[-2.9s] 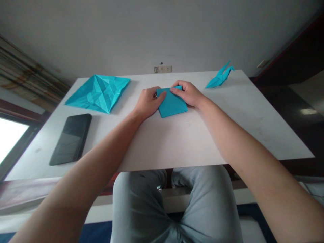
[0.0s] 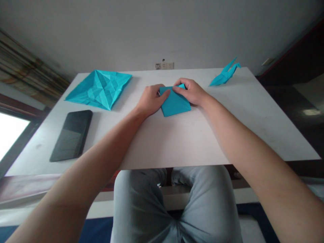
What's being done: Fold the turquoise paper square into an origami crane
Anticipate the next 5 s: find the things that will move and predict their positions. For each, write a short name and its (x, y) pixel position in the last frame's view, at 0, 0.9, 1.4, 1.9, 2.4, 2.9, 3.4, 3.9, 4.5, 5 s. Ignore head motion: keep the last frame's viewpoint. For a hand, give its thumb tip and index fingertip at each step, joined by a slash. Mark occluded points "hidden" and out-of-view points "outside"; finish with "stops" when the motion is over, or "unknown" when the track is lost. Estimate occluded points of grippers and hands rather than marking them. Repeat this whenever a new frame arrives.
right hand: (168, 88)/(174, 91) (168, 90)/(172, 91) (169, 90)/(172, 92) (169, 90)/(171, 91) (168, 90)/(172, 92) (169, 85)/(174, 90) (173, 77)/(173, 85) (171, 80)/(173, 86) (170, 83)/(173, 87) (169, 86)/(174, 89)

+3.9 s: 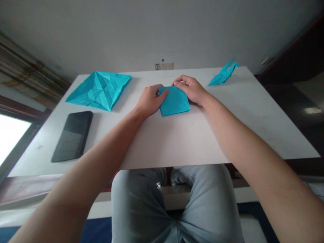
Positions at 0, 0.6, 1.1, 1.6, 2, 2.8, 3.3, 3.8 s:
right hand: (170, 81)/(173, 87) (169, 83)/(172, 88) (168, 87)/(173, 90) (168, 87)/(173, 91) stops

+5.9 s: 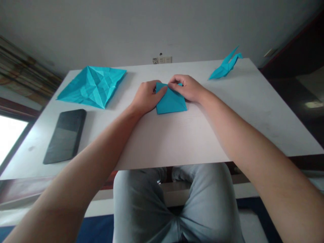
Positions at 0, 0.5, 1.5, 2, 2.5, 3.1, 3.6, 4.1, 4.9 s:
small folded turquoise paper square: (171, 99) (171, 98) (171, 99) (168, 94) (165, 91) (171, 84) (171, 83) (173, 80) (166, 92)
left hand: (165, 88)/(160, 95) (165, 88)/(160, 95) (164, 88)/(160, 95) (162, 81)/(156, 90) (153, 72)/(150, 86) (154, 85)/(159, 80) (157, 85)/(162, 75) (156, 80)/(163, 71) (159, 86)/(161, 81)
right hand: (164, 87)/(169, 89) (164, 87)/(169, 88) (161, 87)/(169, 89) (165, 78)/(170, 82) unknown

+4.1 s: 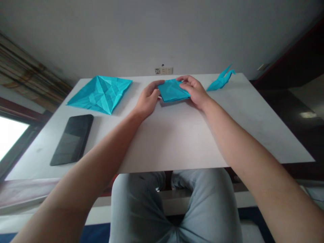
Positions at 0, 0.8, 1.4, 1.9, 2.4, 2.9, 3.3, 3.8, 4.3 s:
small folded turquoise paper square: (174, 90) (167, 101) (169, 105) (170, 106) (171, 106) (172, 100) (171, 103) stops
left hand: (158, 90)/(165, 83) (161, 95)/(163, 91) (170, 106)/(171, 100) (171, 106)/(170, 95) (176, 118)/(176, 98) (167, 104)/(162, 93) (164, 99)/(167, 87) (168, 100)/(173, 95) (167, 103)/(174, 100)
right hand: (175, 83)/(177, 82) (175, 97)/(174, 94) (173, 97)/(175, 96) (171, 104)/(171, 98) (171, 101)/(174, 99) (177, 97)/(176, 96) (172, 102)/(176, 100) (172, 103)/(176, 100) (170, 99)/(176, 100)

